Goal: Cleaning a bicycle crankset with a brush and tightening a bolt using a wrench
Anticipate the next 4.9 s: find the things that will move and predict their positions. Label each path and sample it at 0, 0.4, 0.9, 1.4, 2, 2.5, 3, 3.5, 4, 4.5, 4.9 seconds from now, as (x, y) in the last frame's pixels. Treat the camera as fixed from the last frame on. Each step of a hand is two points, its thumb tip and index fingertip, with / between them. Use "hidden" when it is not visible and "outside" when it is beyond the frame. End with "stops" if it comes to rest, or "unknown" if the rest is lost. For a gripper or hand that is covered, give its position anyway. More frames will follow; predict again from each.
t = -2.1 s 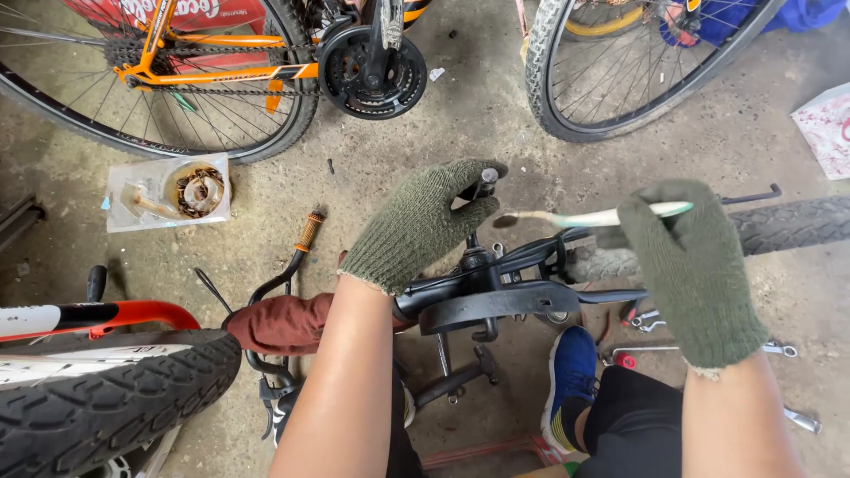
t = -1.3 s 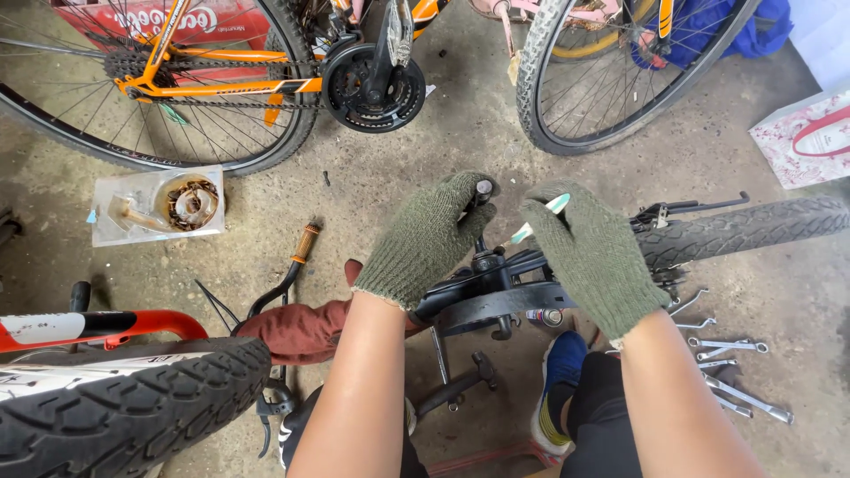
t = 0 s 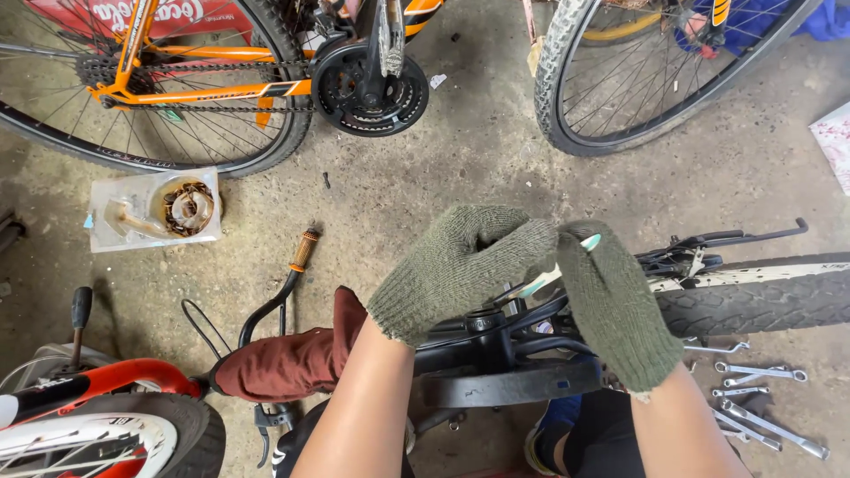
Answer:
white and green toothbrush: (545, 278) (552, 270) (551, 279) (543, 288) (535, 291) (546, 290) (535, 292) (553, 295) (551, 273) (574, 284) (556, 283)
left hand: (544, 237)/(545, 255) (532, 238)/(528, 270) (536, 236)/(535, 270) (529, 227)/(538, 249) (531, 222)/(527, 270) (530, 227)/(537, 226) (529, 217)/(533, 185) (534, 219)/(535, 178) (523, 217)/(531, 181) (521, 213)/(532, 183) (514, 206)/(529, 175)
right hand: (564, 251)/(555, 239) (558, 243)/(543, 244) (561, 256)/(551, 245) (549, 272)/(540, 253) (538, 273)/(535, 261) (553, 283)/(542, 259) (532, 273)/(516, 285) (529, 272)/(516, 264) (524, 271)/(515, 259) (537, 292)/(529, 261) (525, 281)/(510, 280)

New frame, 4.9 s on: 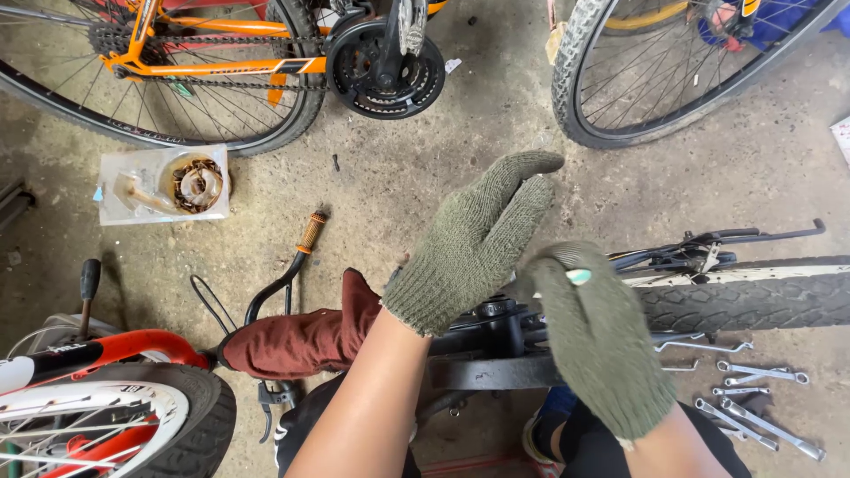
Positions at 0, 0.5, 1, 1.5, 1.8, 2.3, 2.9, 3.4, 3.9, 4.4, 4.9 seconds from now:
white and green toothbrush: (574, 278) (598, 275) (575, 275) (585, 282) (569, 282) (589, 284) (582, 290) (557, 278) (528, 300) (535, 284) (542, 276)
left hand: (537, 196)/(553, 164) (535, 198)/(552, 168) (536, 193)/(553, 163) (535, 195)/(551, 163) (533, 196)/(550, 164) (538, 200)/(549, 165) (534, 198)/(549, 162) (531, 198)/(545, 163) (541, 193)/(554, 156) (536, 194)/(546, 161) (542, 185)/(559, 180)
right hand: (542, 274)/(525, 273) (561, 267)/(548, 268) (537, 273)/(523, 275) (548, 293)/(545, 270) (534, 281)/(520, 278) (550, 273)/(537, 287) (549, 294)/(542, 275) (541, 294)/(527, 294) (549, 271)/(548, 310) (563, 274)/(592, 288) (606, 214)/(606, 235)

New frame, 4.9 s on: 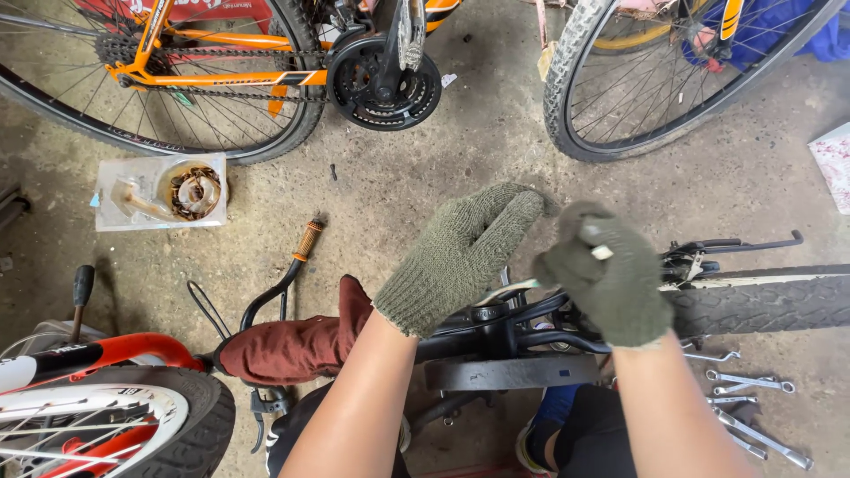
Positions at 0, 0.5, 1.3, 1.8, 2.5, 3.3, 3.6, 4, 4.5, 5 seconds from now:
white and green toothbrush: (531, 284) (511, 294) (513, 300) (524, 304) (525, 298) (543, 298) (524, 305) (503, 307) (507, 304) (509, 309)
left hand: (528, 197)/(545, 194) (521, 203)/(535, 209) (527, 232)/(532, 223) (516, 223)/(533, 230) (519, 214)/(532, 216) (511, 205)/(522, 225) (513, 209)/(522, 229) (511, 211)/(521, 227) (518, 219)/(529, 227) (523, 215)/(531, 234)
right hand: (590, 225)/(590, 245) (553, 246)/(541, 266) (519, 285)/(541, 283) (545, 284)/(562, 286) (589, 213)/(559, 251) (624, 214)/(594, 246) (595, 227)/(564, 263) (567, 236)/(540, 263) (524, 278)/(539, 261) (568, 239)/(557, 254)

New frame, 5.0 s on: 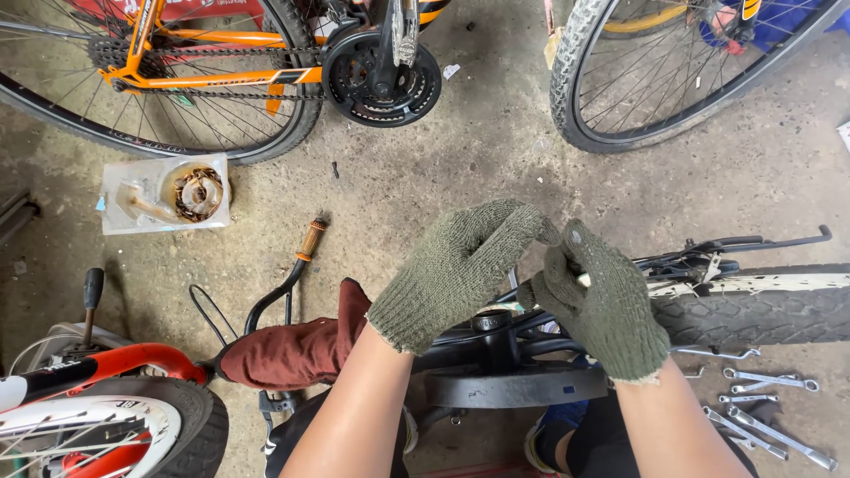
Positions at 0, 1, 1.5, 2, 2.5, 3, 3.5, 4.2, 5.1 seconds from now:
white and green toothbrush: (519, 307) (526, 306) (511, 308) (531, 301) (524, 299) (533, 309) (520, 305) (527, 310) (610, 269)
left hand: (532, 215)/(541, 233) (522, 233)/(541, 236) (515, 231)/(536, 250) (519, 236)/(543, 238) (521, 238)/(543, 239) (525, 230)/(548, 248) (515, 233)/(540, 246) stops
right hand: (582, 234)/(570, 250) (592, 225)/(571, 264) (527, 291)/(546, 248) (600, 219)/(587, 270) (596, 227)/(571, 276) (613, 259)/(606, 324) (541, 272)/(555, 288) (563, 283)/(574, 303) (657, 238)/(645, 213)

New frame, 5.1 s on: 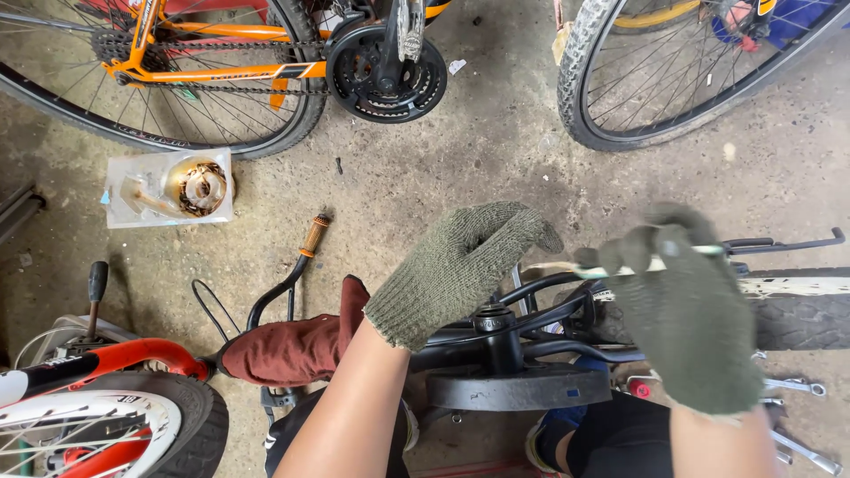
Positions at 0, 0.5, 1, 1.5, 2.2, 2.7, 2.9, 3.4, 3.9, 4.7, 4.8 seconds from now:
white and green toothbrush: (618, 267) (536, 282) (540, 279) (569, 304) outside (592, 462) (594, 418) (685, 384) (645, 440) outside (516, 458)
black and red bicycle: (449, 348) (447, 346) (448, 344) (454, 347) (433, 385) stops
black bicycle crankset: (494, 325) (493, 323) (494, 322) (500, 327) (494, 355) stops
left hand: (525, 232)/(548, 249) (535, 231)/(541, 245) (547, 215)/(560, 237) (543, 216)/(557, 232) (513, 310)/(498, 235) outside/(466, 443) outside/(489, 448) (487, 440)/(475, 409) (437, 422)/(424, 391) (426, 420)/(421, 398) (433, 419)/(427, 399)
right hand: (667, 236)/(654, 211) (579, 255)/(558, 240) (573, 230)/(564, 218) (620, 262)/(607, 262) outside (603, 432)/(607, 438) (651, 410)/(649, 387) (773, 380)/(772, 376) (632, 406)/(633, 399) outside/(493, 453) (543, 473)/(528, 422)

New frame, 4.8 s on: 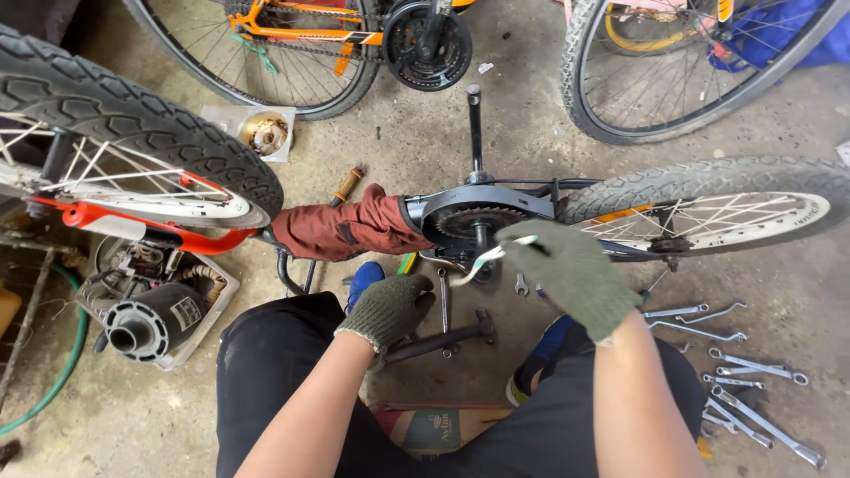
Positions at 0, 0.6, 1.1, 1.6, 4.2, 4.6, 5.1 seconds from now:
white and green toothbrush: (489, 255) (600, 229) (562, 216) (565, 217) hidden (443, 315) (466, 291)
black bicycle crankset: (478, 215) (486, 210) (485, 211) (492, 210) (421, 207) stops
left hand: (431, 298)/(428, 290) (488, 247)/(505, 258) (437, 237)/(438, 240) (453, 222)/(425, 205) (430, 314)/(425, 313) (403, 330)/(397, 327) (414, 314)/(426, 304)
right hand: (505, 253)/(500, 237) (635, 216)/(642, 207) (614, 208)/(613, 206) (619, 214)/(619, 213) unknown

